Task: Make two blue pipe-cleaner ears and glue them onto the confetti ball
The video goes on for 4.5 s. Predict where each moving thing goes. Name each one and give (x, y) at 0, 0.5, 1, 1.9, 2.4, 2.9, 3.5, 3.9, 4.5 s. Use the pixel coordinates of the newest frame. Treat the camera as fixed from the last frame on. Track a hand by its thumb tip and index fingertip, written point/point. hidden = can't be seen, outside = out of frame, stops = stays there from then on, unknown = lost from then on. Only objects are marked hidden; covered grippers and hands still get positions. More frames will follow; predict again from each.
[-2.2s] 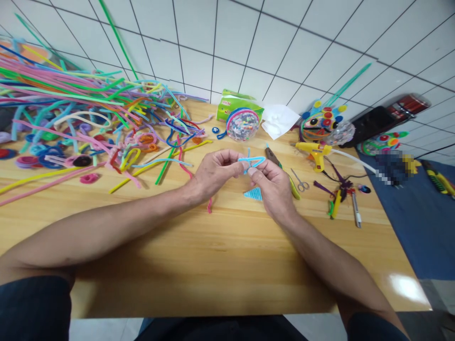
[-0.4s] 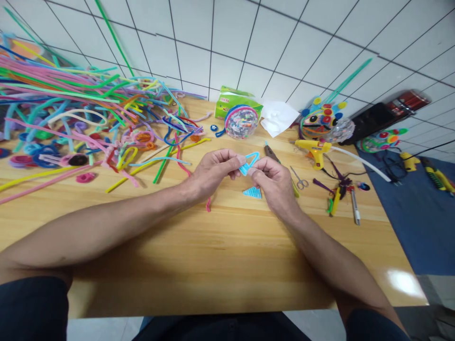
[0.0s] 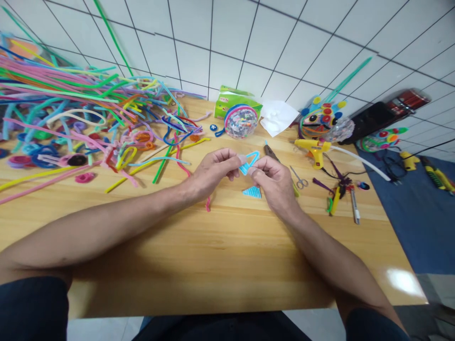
left hand: (251, 157)/(239, 168) (247, 159)/(243, 159) (245, 157)/(244, 159) (249, 159)/(244, 168) (249, 159)/(244, 167) (250, 161)/(245, 167) (253, 161)/(246, 164) (257, 163)/(245, 167) (248, 157)/(243, 163)
right hand: (249, 170)/(253, 176) (246, 168)/(254, 176) (252, 164)/(250, 166) (250, 166)/(247, 162) (255, 166)/(243, 162) (255, 167)/(243, 164) (248, 165)/(261, 161) (246, 169)/(254, 174) (246, 168)/(249, 170)

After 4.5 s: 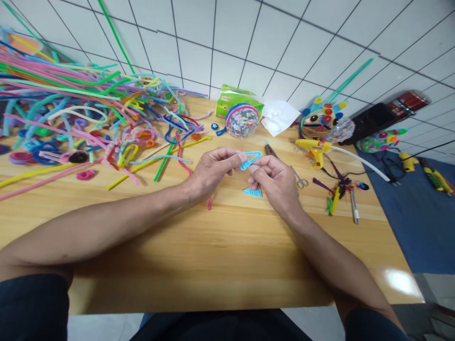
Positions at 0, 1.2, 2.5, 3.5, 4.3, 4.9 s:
left hand: (250, 156)/(244, 162) (251, 158)/(243, 163) (253, 160)/(242, 167) (248, 156)/(236, 161) (251, 164)/(238, 166) (253, 165)/(242, 172)
right hand: (248, 167)/(250, 169) (249, 166)/(252, 173) (245, 170)/(249, 173) (258, 178)/(260, 162) (253, 162)/(256, 156) (245, 171)/(252, 158)

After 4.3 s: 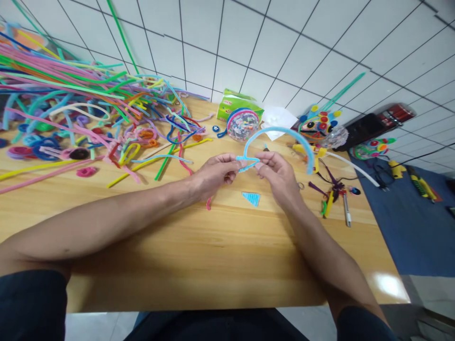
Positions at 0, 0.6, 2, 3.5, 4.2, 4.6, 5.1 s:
blue pipe cleaner with triangular loop: (248, 161) (251, 164) (253, 166) (251, 169) stops
left hand: (251, 166)/(239, 167) (253, 166)/(242, 173) (254, 162)/(242, 169) (254, 165)/(242, 174) (260, 167)/(243, 172) (259, 166)/(244, 171) (255, 170)/(247, 177)
right hand: (253, 164)/(256, 159) (245, 172)/(252, 160) (252, 173)/(246, 168) (246, 169)/(256, 158) (245, 171)/(252, 165) (245, 171)/(254, 165) (246, 169)/(251, 173)

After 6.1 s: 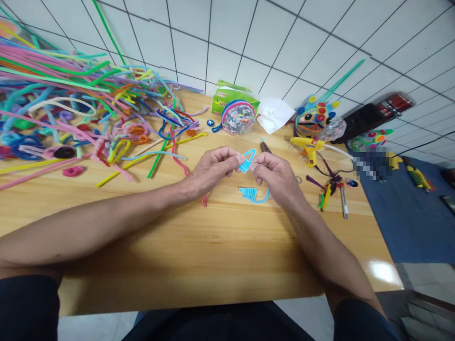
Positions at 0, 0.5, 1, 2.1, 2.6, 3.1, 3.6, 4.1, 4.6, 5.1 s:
woven blue pipe-cleaner ear: (249, 193) (249, 193) (260, 184) stops
left hand: (252, 158)/(239, 167) (252, 162)/(238, 170) (252, 163)/(239, 168) (245, 171)/(245, 160) (241, 166)/(238, 170) (252, 167)/(237, 171) (255, 167)/(243, 173) (247, 163)/(235, 171) (244, 164)/(241, 172) (252, 157)/(242, 163)
right hand: (250, 167)/(253, 172) (245, 168)/(254, 173) (253, 165)/(256, 171) (252, 167)/(257, 171) (253, 156)/(252, 173) (246, 167)/(248, 164) (247, 168)/(248, 164) (247, 171)/(243, 172) (247, 169)/(243, 167) (246, 174)/(240, 169)

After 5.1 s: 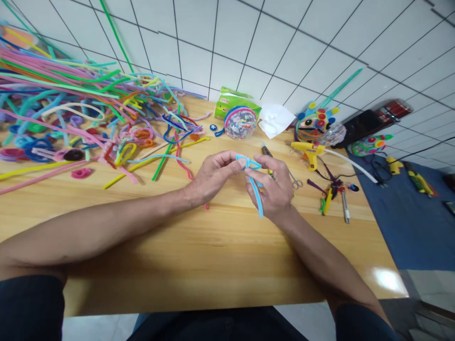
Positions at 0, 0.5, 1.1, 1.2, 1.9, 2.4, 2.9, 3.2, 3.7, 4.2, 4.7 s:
left hand: (254, 161)/(245, 167) (259, 165)/(247, 170) (254, 159)/(246, 163) (254, 161)/(246, 164) (253, 161)/(240, 169) (254, 163)/(240, 168) (253, 161)/(239, 171) (250, 161)/(241, 167) (249, 158)/(238, 168) (251, 160)/(240, 170) (240, 175)/(251, 169)
right hand: (248, 178)/(242, 172) (249, 178)/(241, 174) (251, 167)/(252, 166) (246, 168)/(251, 175) (243, 172)/(249, 180) (250, 173)/(253, 180) (248, 173)/(252, 180) (243, 170)/(249, 178) (241, 170)/(249, 176) (240, 170)/(247, 177) (245, 170)/(250, 174)

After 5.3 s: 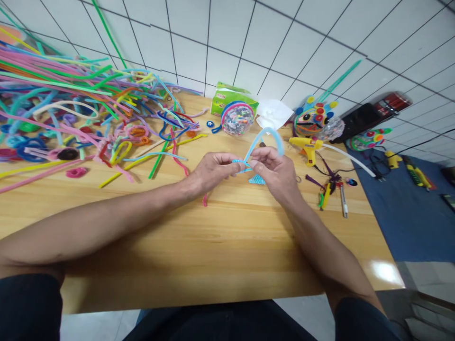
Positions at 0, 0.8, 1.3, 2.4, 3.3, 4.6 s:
left hand: (249, 166)/(244, 169) (250, 154)/(242, 160) (249, 152)/(240, 164) (248, 155)/(244, 161) (250, 164)/(240, 167) (251, 158)/(240, 167)
right hand: (246, 162)/(251, 160) (246, 167)/(236, 162) (244, 167)/(234, 164) (239, 164)/(246, 169) stops

